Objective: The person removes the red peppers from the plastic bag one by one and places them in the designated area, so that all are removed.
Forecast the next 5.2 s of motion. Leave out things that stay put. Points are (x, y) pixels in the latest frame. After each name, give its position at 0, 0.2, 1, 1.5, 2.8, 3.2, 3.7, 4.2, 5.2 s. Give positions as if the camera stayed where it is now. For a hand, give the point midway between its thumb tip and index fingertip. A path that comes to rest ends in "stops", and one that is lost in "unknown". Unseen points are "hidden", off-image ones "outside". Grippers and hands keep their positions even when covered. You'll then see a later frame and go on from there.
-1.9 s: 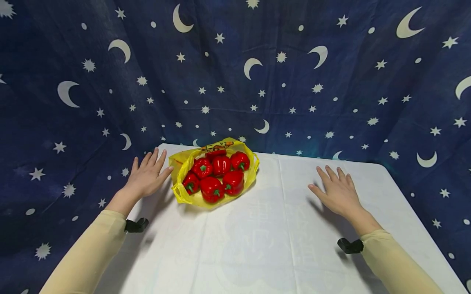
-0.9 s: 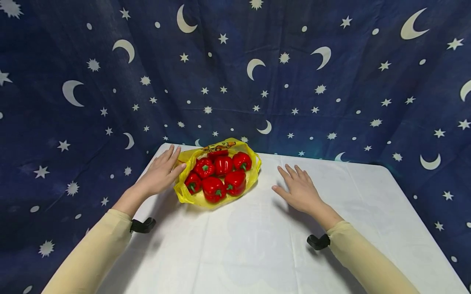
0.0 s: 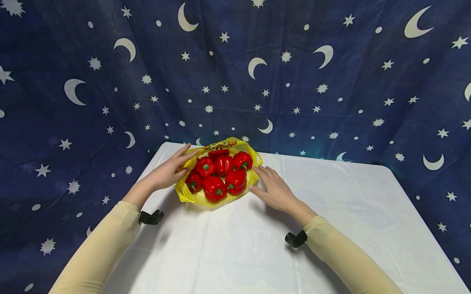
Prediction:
left hand: (194, 162) (194, 163) (194, 165) (195, 165) (193, 167) (193, 166) (192, 168) stops
right hand: (252, 178) (248, 176) (245, 177) (239, 176) (243, 173) (239, 175) (238, 180) stops

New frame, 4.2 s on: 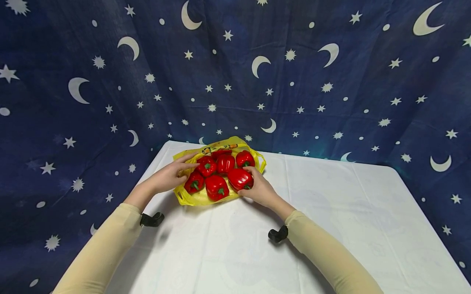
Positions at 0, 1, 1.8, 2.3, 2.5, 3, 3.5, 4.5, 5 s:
red bell pepper: (241, 180) (240, 180) (247, 176) (270, 170) (283, 168) (304, 170) (308, 170) (305, 169) (304, 169)
left hand: (193, 171) (193, 170) (193, 169) (192, 170) (192, 169) (190, 167) (183, 164) (189, 168) (190, 164)
right hand: (242, 181) (242, 181) (250, 176) (274, 171) (288, 169) (310, 171) (313, 171) (310, 169) (308, 169)

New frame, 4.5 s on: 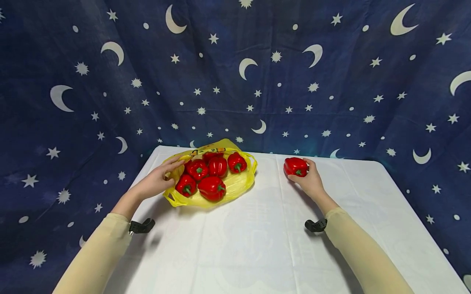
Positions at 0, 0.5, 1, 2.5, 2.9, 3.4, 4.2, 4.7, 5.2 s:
red bell pepper: (212, 189) (212, 189) (212, 189) (212, 189) (212, 189) (212, 188) (212, 189) (214, 188) (230, 177)
right hand: (300, 168) (299, 168) (297, 169) (234, 176) (223, 179) (217, 185) (214, 187) (216, 186) (234, 178)

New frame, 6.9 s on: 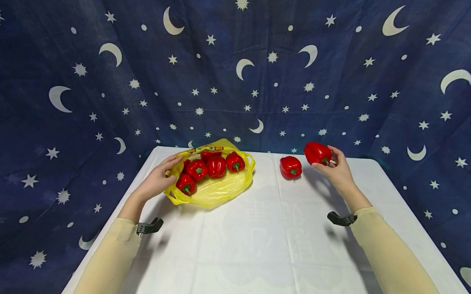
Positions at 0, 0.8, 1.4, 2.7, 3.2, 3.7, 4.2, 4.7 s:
red bell pepper: (318, 154) (317, 165) stops
right hand: (325, 154) (323, 165) (322, 167) (327, 166) (334, 159) (304, 156) (258, 172) (224, 176)

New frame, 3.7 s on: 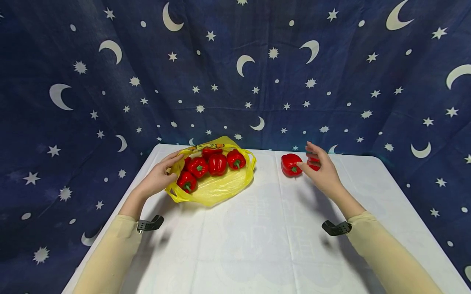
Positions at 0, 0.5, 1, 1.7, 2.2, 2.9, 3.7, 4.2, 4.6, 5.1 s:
red bell pepper: (198, 167) (198, 167) (198, 167) (198, 167) (199, 166) (200, 171) (211, 184) stops
right hand: (305, 154) (258, 170) (224, 174) (205, 164) (200, 164) (201, 168) (215, 183) (216, 185) stops

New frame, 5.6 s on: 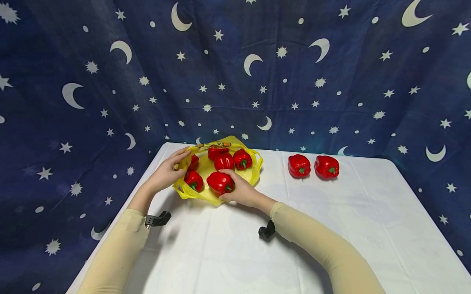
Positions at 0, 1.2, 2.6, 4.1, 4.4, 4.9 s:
red bell pepper: (221, 183) (298, 158) (359, 166) (356, 170) stops
right hand: (220, 184) (301, 159) (367, 165) (363, 171) (367, 171) (381, 161)

